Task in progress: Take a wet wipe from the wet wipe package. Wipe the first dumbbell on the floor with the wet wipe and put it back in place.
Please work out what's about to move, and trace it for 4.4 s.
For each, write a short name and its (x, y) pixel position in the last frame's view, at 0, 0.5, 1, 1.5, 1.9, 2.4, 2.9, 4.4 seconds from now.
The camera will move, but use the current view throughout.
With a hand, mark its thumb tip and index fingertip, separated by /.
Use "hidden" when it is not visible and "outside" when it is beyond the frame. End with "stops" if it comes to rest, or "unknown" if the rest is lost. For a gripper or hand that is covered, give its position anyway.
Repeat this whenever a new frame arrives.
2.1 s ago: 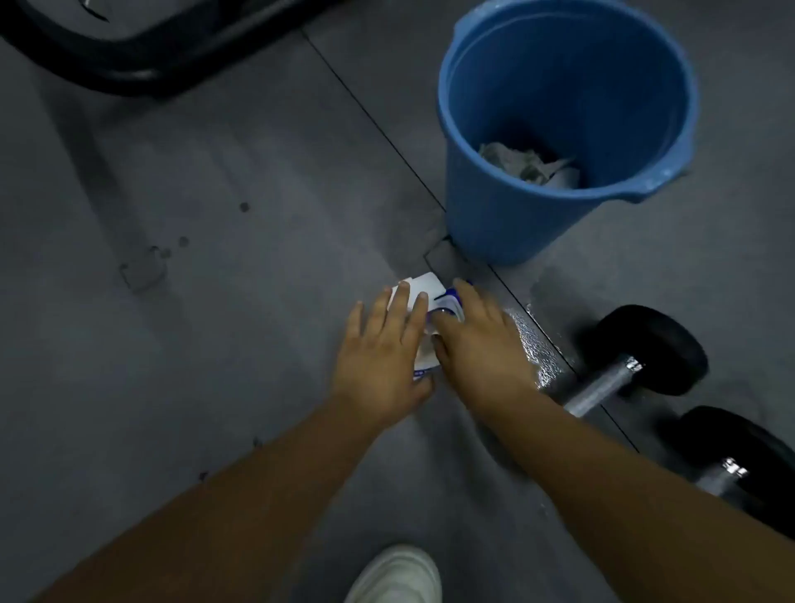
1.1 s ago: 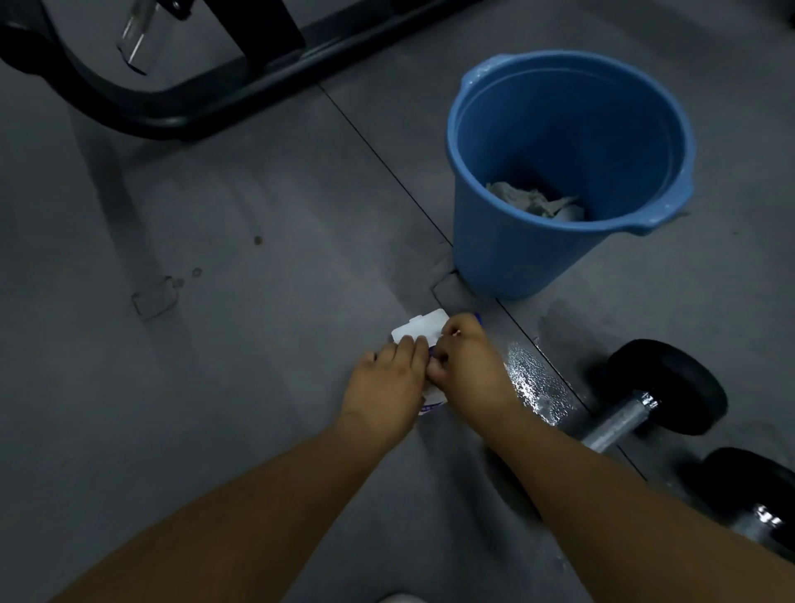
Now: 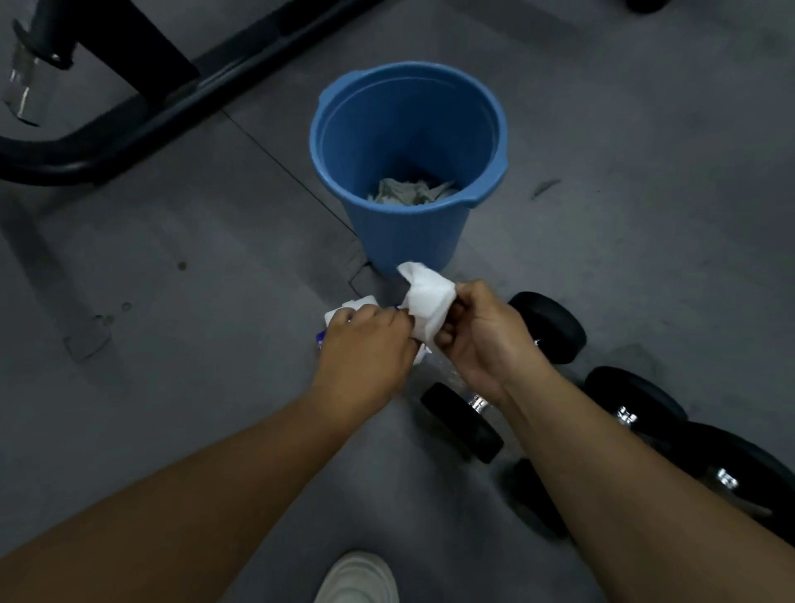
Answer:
white wet wipe: (427, 298) (724, 370) outside outside outside outside (508, 402) (525, 415)
white wet wipe: hidden hidden hidden outside outside (787, 392) (409, 343) (449, 377)
left hand: (413, 338)/(395, 344) (735, 368)/(671, 344) outside outside outside outside/(792, 370) (403, 332)/(396, 335) (450, 358)/(439, 367)
right hand: (450, 296)/(442, 296) (784, 361)/(755, 349) outside outside outside outside (531, 380)/(543, 365) (552, 387)/(535, 365)

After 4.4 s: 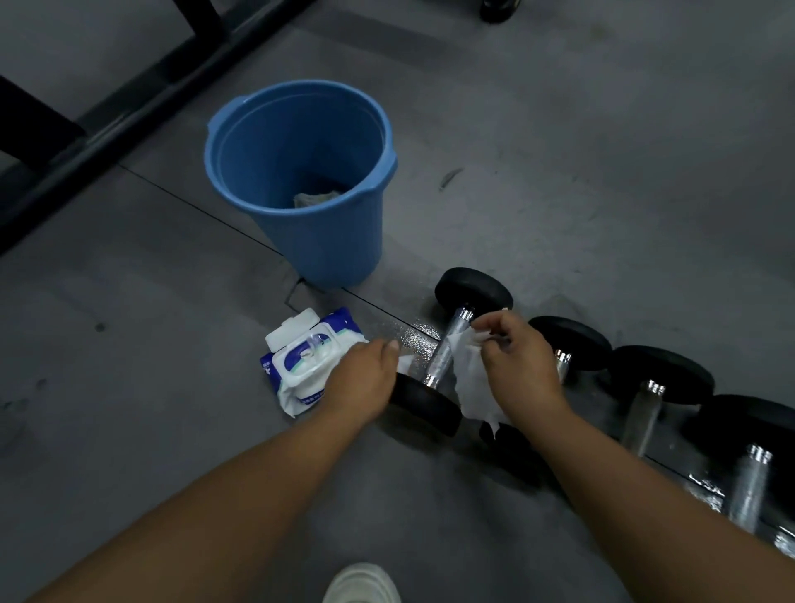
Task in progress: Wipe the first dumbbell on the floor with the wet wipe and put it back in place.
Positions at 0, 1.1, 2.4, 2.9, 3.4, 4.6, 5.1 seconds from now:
white wet wipe: (473, 375) (457, 368) (466, 376) (410, 467) (366, 517) outside outside
white wet wipe: (402, 364) (321, 318) (303, 340) stops
small black dumbbell with chrome handle: (447, 348) (447, 348) (448, 348) (388, 451) (384, 505) outside outside
left hand: (397, 344)/(390, 357) (312, 378)/(315, 350) (458, 441)/(438, 374) (354, 568)/(360, 498) (336, 583)/(330, 476) outside/(601, 560) outside/(582, 588)
right hand: (492, 344)/(471, 327) (471, 333)/(447, 321) (483, 348)/(459, 335) (432, 450)/(407, 436) (381, 517)/(367, 488) outside/(634, 602) outside

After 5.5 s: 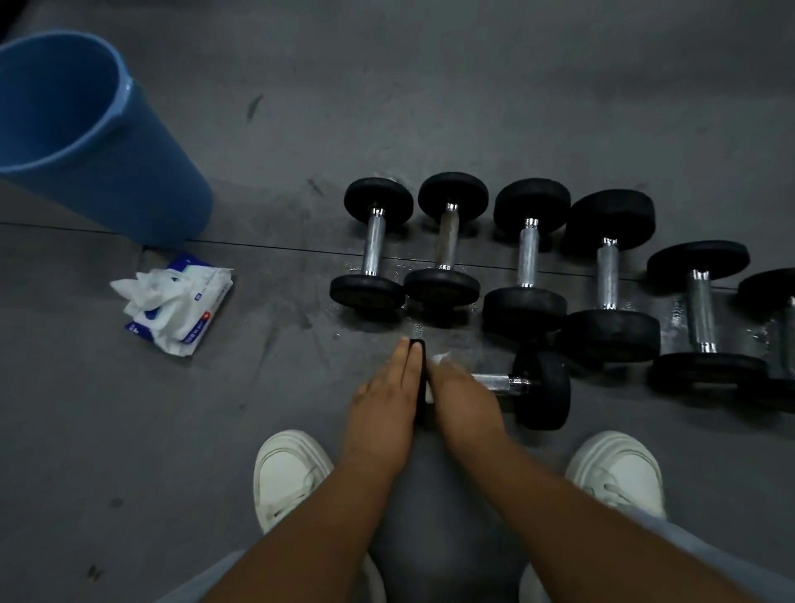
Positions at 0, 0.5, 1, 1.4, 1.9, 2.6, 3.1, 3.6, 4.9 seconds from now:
white wet wipe: (435, 370) (441, 373) (444, 357) (433, 407) (436, 401) (439, 367) (438, 367) (444, 359) (440, 387)
right hand: (432, 381)/(426, 360) (443, 428)/(432, 382) (435, 388)/(429, 361) (430, 398)/(424, 391) (424, 402)/(416, 387) (439, 411)/(435, 375) (433, 418)/(435, 383) (434, 391)/(429, 360) (430, 386)/(426, 371)

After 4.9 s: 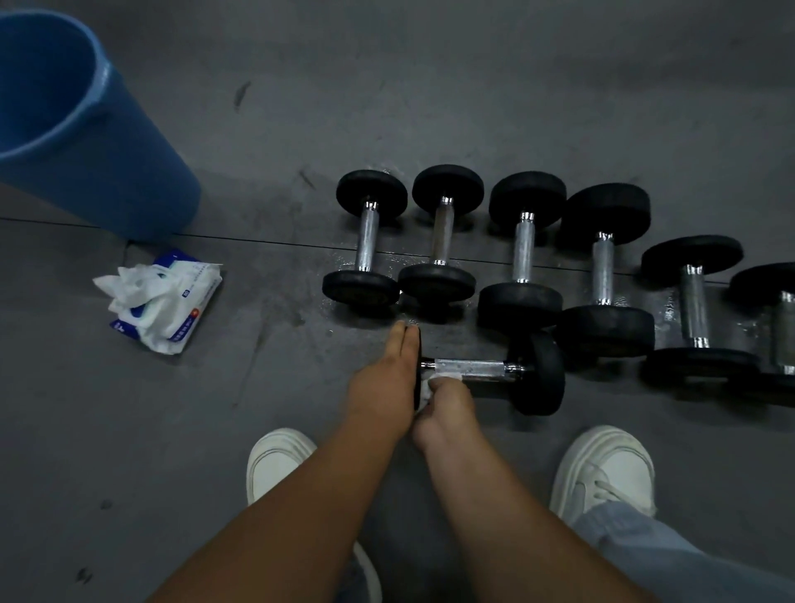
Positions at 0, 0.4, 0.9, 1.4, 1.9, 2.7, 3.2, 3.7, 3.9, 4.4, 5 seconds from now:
white wet wipe: (436, 384) (436, 384) (435, 393) (434, 355) (439, 348) (510, 373) (512, 378) (495, 404) (495, 393) (504, 387) (509, 367)
left hand: (411, 383)/(409, 322) (412, 384)/(409, 322) (412, 385)/(411, 322) (415, 382)/(411, 323) (407, 392)/(412, 322) (404, 408)/(414, 324) (409, 409)/(415, 330) (411, 414)/(416, 338) (409, 420)/(411, 345) (412, 428)/(411, 349) (409, 415)/(409, 341)
right hand: (426, 383)/(422, 368) (429, 379)/(425, 373) (422, 387)/(421, 384) (428, 384)/(417, 365) (435, 373)/(423, 366) (488, 428)/(500, 360) (493, 427)/(504, 362) (491, 404)/(486, 391) (492, 392)/(492, 375) (496, 391)/(494, 370) (507, 404)/(508, 352)

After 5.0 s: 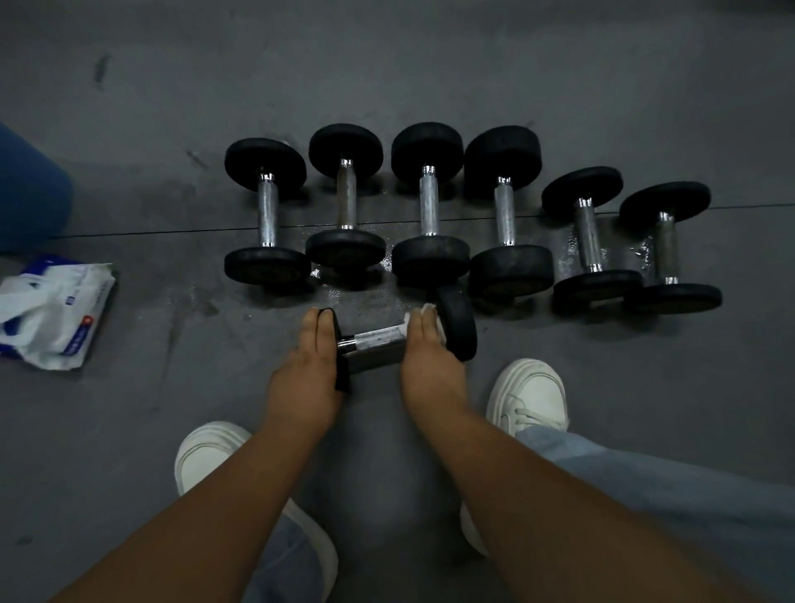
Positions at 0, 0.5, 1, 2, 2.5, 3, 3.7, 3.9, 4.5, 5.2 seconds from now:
white wet wipe: (424, 320) (423, 324) (412, 333) (427, 353) (423, 358) (413, 339) (416, 333) (411, 329) (415, 326) (417, 360)
right hand: (426, 355)/(421, 306) (422, 358)/(429, 306) (397, 343)/(391, 331) (425, 360)/(415, 346) (416, 342)/(429, 345) (420, 328)/(412, 320) (419, 319)/(411, 328) (421, 311)/(410, 326) (422, 307)/(409, 319) (427, 351)/(420, 350)

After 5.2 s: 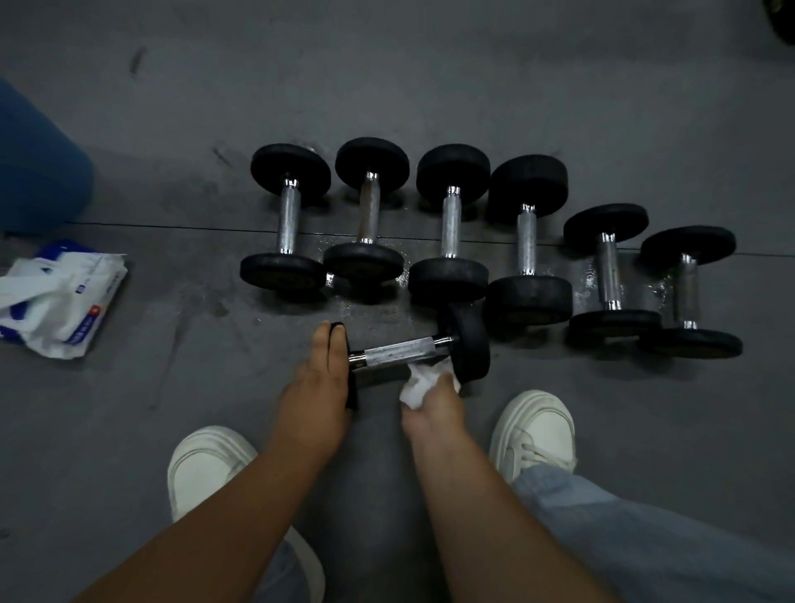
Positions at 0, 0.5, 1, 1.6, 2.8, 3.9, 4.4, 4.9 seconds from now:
white wet wipe: (426, 382) (417, 366) (427, 362) (430, 359) (406, 330) (377, 366) (389, 347) hidden
left hand: (340, 407)/(334, 327) (342, 406)/(332, 326) (346, 407)/(334, 326) (343, 410)/(334, 328) (339, 389)/(334, 316) (354, 415)/(345, 326) (355, 402)/(350, 311) (347, 395)/(356, 318)
right hand: (437, 374)/(430, 372) (425, 361)/(423, 351) (415, 369)/(432, 348) (427, 355)/(425, 340) (394, 363)/(382, 360) (380, 378)/(376, 361) (391, 353)/(394, 340) (386, 361)/(371, 354)

